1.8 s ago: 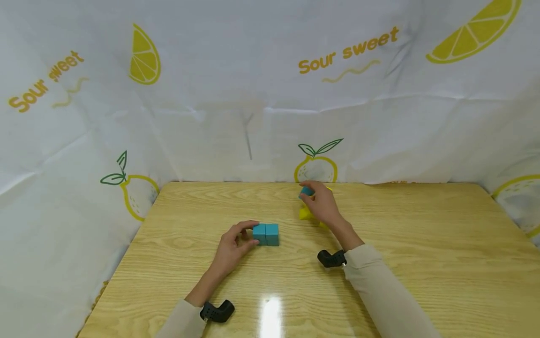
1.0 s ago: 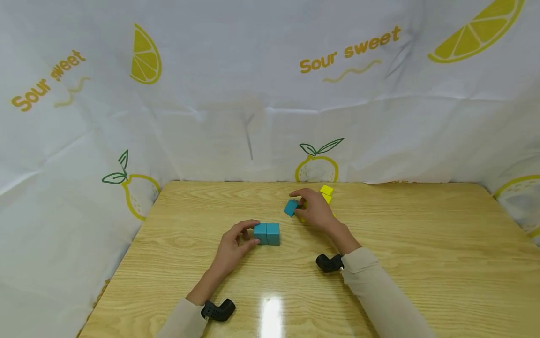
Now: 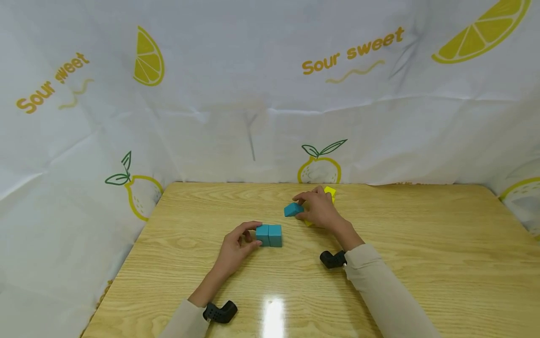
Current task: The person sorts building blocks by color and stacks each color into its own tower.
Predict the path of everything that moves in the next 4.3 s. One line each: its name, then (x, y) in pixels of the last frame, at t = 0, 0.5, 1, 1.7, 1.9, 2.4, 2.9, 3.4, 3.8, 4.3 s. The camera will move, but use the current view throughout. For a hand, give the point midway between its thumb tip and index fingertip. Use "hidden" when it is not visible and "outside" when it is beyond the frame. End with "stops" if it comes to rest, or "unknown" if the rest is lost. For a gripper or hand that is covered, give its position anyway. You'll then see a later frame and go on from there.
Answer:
blue triangular block: (293, 209) (294, 208) (295, 204) (290, 207) (288, 210) (282, 214) (274, 221) (268, 226) stops
right hand: (301, 208) (302, 208) (304, 205) (300, 208) (296, 211) (291, 215) (282, 222) (276, 228) stops

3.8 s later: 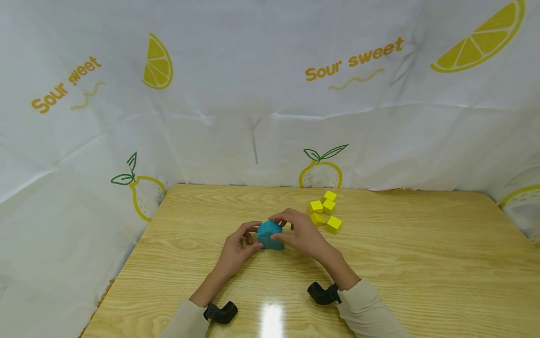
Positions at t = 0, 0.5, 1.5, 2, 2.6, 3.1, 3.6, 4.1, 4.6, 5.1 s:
left hand: (267, 235) (267, 236) (257, 229) (288, 237) (332, 244) (336, 236) (334, 237) (331, 231) stops
right hand: (276, 231) (276, 232) (285, 217) (322, 209) (345, 212) (347, 218) (346, 222) (342, 227) (340, 230) (338, 235)

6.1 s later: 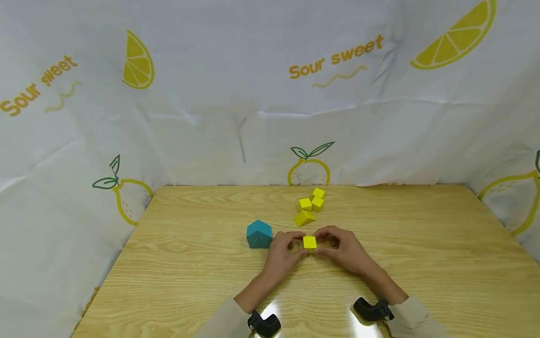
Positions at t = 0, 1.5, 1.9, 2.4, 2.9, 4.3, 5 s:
right hand: (321, 244) (322, 238) (330, 219) (329, 207) stops

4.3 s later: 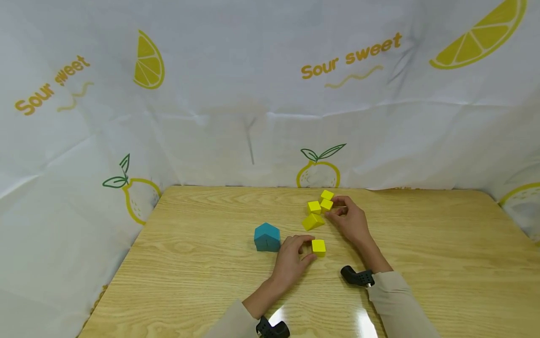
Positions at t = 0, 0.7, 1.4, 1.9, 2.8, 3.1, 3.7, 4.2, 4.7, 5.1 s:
yellow cube: (327, 206) (328, 206) (330, 207) (332, 210) (335, 233) (334, 241) (333, 246) stops
right hand: (336, 207) (337, 207) (340, 207) (342, 211) (346, 235) (345, 243) (343, 247) stops

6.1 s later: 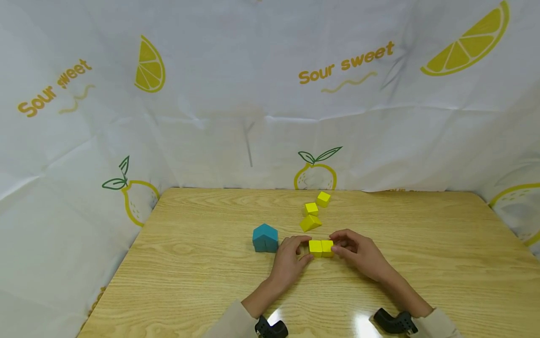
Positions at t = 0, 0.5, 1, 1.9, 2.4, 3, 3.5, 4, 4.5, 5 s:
yellow cube: (311, 208) (311, 208) (311, 208) (311, 208) (312, 210) (311, 211) (313, 211) (319, 214) (325, 226) (322, 237)
right hand: (339, 244) (341, 239) (337, 230) (320, 210) (321, 210) (322, 210) (324, 212) (331, 214) (335, 227) (332, 237)

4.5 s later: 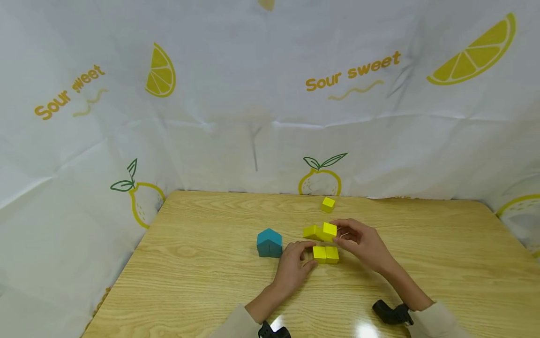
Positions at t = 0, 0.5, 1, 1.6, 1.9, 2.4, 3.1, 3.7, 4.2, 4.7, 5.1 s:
yellow cube: (329, 232) (327, 243) (323, 249) stops
right hand: (340, 233) (336, 243) (334, 249) (332, 251) (332, 250) (332, 250) (333, 249) (332, 248) (338, 238) (344, 219) (345, 213)

